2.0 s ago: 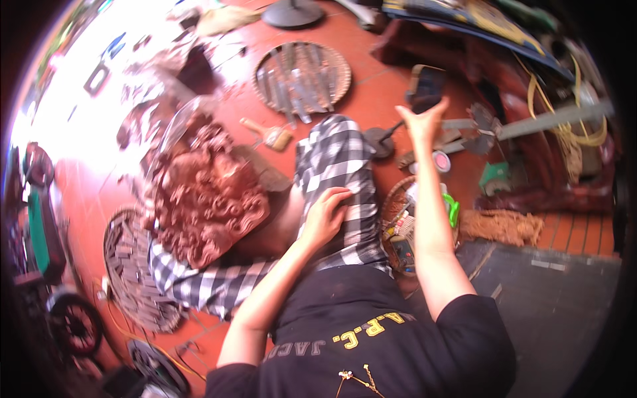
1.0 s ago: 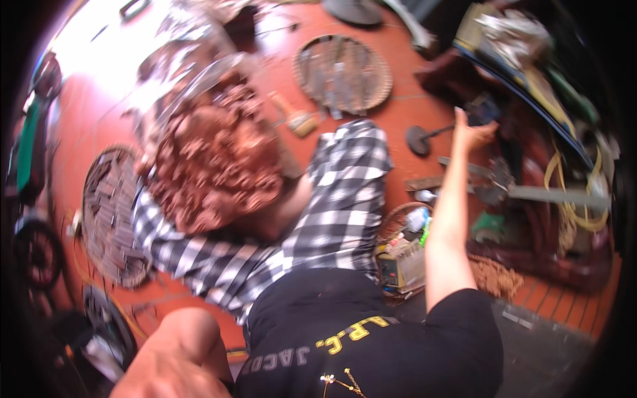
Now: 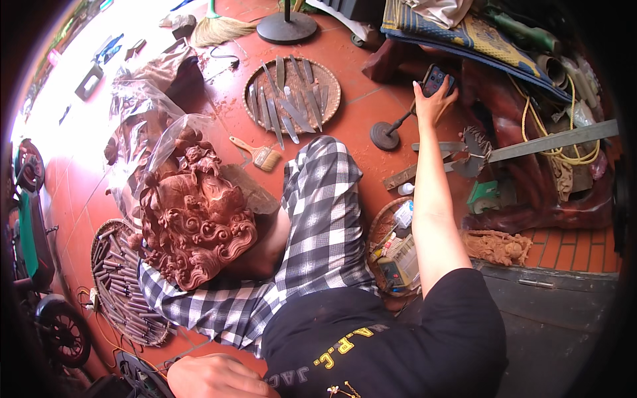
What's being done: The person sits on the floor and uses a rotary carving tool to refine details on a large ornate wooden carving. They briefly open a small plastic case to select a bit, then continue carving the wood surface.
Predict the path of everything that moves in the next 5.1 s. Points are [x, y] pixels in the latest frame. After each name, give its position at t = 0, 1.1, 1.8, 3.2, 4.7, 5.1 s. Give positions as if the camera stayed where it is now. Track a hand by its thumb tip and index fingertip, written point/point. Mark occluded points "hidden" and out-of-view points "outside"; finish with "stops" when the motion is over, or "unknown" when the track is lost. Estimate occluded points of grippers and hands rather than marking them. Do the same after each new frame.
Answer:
black smartphone on round-base stand: [435, 83] [424, 98] [424, 98] [432, 104] [424, 111] [424, 111]
left hand: outside outside/[255, 385] [297, 280]/[300, 274] [289, 266]/[289, 261] [162, 290]/[143, 293] [157, 291]/[139, 290]
right hand: [414, 83]/[448, 75] [318, 159]/[320, 147] [389, 133]/[427, 133] [412, 111]/[464, 115] [293, 184]/[289, 178] [287, 180]/[286, 175]

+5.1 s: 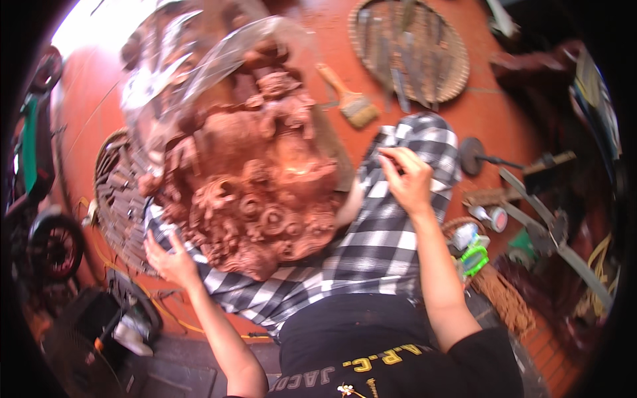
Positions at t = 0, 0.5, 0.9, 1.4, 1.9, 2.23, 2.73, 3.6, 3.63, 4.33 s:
dark rotary carving tool handpiece: hidden hidden hidden [465, 198] [360, 296] [337, 317] [323, 317] [330, 330] [330, 326] [325, 311]
left hand: [170, 234]/[148, 231] [165, 224]/[144, 224] [169, 220]/[147, 217] [196, 262]/[187, 248] [353, 309]/[371, 278] [338, 313]/[345, 328] [319, 308]/[322, 333] [355, 337]/[347, 351] [354, 330]/[346, 348] [327, 276]/[327, 305]
right hand: [382, 157]/[383, 150] [437, 223]/[442, 220] [435, 184]/[431, 183] [461, 206]/[452, 209] [363, 320]/[354, 291] [340, 330]/[341, 319] [336, 316]/[337, 312] [339, 335]/[342, 329] [343, 337]/[344, 328] [540, 224]/[538, 217]

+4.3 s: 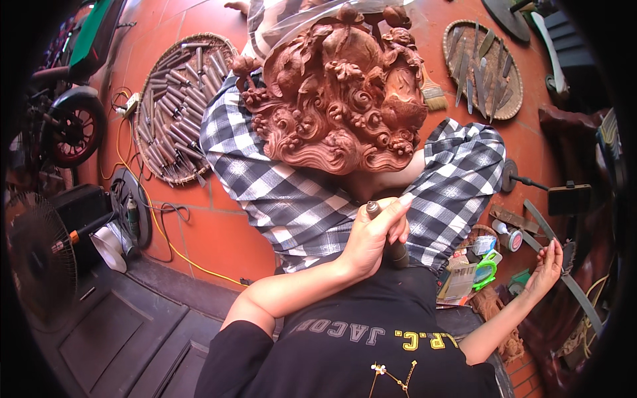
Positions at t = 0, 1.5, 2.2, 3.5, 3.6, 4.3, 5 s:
black smartphone on round-base stand: [567, 199] [567, 199] [556, 162] [571, 178] stops
dark rotary carving tool handpiece: [387, 235] [391, 237] [405, 232] [406, 243] [402, 241] [409, 245] [411, 237]
left hand: [404, 194]/[391, 228] [399, 191]/[376, 217] [415, 187]/[398, 211] [422, 200]/[398, 221] [418, 198]/[394, 219] [421, 203]/[403, 222] [439, 213]/[421, 236]
right hand: [554, 245]/[552, 239] [532, 248]/[533, 245] [515, 150]/[517, 153] [448, 291]/[454, 291] [442, 291]/[453, 290] [445, 288]/[456, 288] [452, 297]/[459, 297]

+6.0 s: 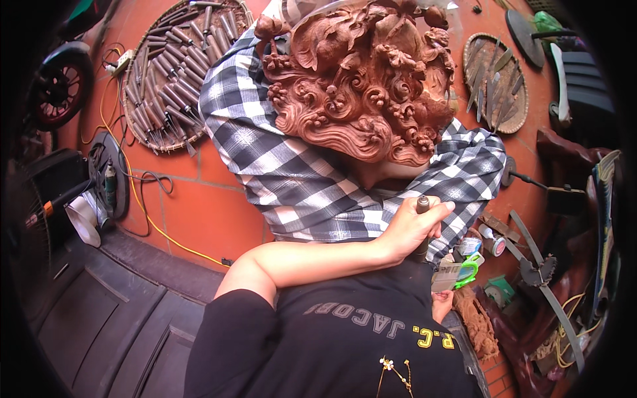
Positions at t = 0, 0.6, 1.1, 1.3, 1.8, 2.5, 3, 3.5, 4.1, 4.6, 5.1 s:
left hand: [452, 207]/[432, 226] [448, 205]/[430, 230] [451, 206]/[432, 230] [448, 206]/[430, 230] [435, 197]/[415, 217] [435, 196]/[411, 216] [432, 197]/[410, 217] [431, 196]/[409, 215] [431, 195]/[407, 214] [430, 196]/[407, 215] [427, 192]/[404, 212]
right hand: [432, 293]/[442, 293] [431, 293]/[441, 293] [433, 293]/[441, 292] [434, 292]/[440, 292] [440, 290]/[442, 292] [431, 290]/[437, 291] [427, 293]/[431, 290] [427, 293]/[433, 290] [434, 284]/[437, 283] [439, 268]/[440, 268] [437, 267]/[439, 268]

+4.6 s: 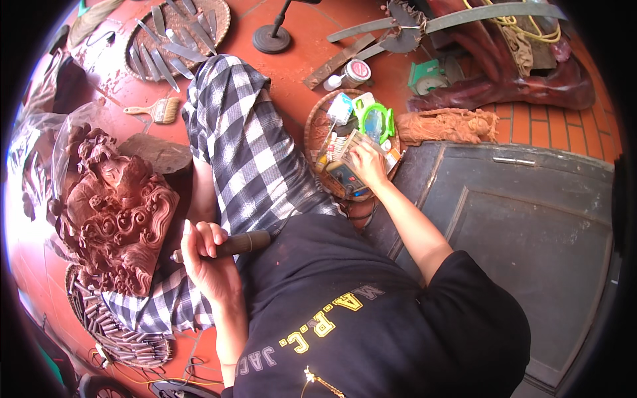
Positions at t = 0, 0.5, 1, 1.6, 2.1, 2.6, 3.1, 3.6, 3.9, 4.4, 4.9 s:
small clear plastic bit case: [358, 152] [352, 152] [346, 148] [358, 156] [358, 158] [359, 158] [357, 163] [356, 154] stops
left hand: [183, 228]/[198, 254] [182, 227]/[198, 253] [196, 217]/[207, 229] [201, 208]/[217, 231] [198, 205]/[216, 228] [199, 203]/[217, 229] [197, 208]/[216, 233] [194, 215]/[212, 237] [191, 215]/[209, 240] [191, 212]/[208, 235] [191, 208]/[206, 232]
right hand: [353, 154]/[354, 153] [354, 154]/[356, 151] [353, 154]/[358, 150] [361, 148]/[365, 143] [360, 146]/[364, 142] [355, 137]/[360, 136] [346, 139]/[351, 137] [266, 157]/[256, 124] [253, 158]/[243, 121] [248, 156]/[237, 120] [247, 155]/[236, 120]

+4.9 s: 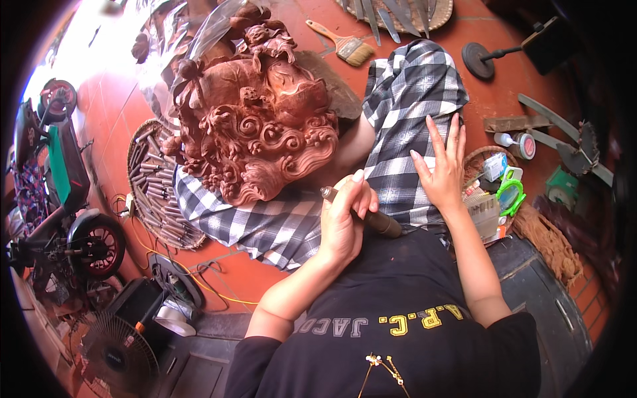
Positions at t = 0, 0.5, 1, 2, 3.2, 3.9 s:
dark rotary carving tool handpiece: [365, 214] [362, 213] [370, 212] [381, 207] [375, 151] [378, 157]
small clear plastic bit case: [482, 213] [482, 213] [482, 213] [488, 197] [425, 142] [424, 142]
left hand: [357, 172]/[354, 202] [340, 169]/[336, 202] [348, 164]/[343, 197] [372, 151]/[364, 182] [401, 126]/[394, 108] [406, 131]/[402, 109]
right hand: [416, 152]/[430, 118] [405, 151]/[422, 115] [446, 169]/[468, 145] [469, 210]/[508, 194] [446, 140]/[447, 127] [432, 135]/[429, 114]

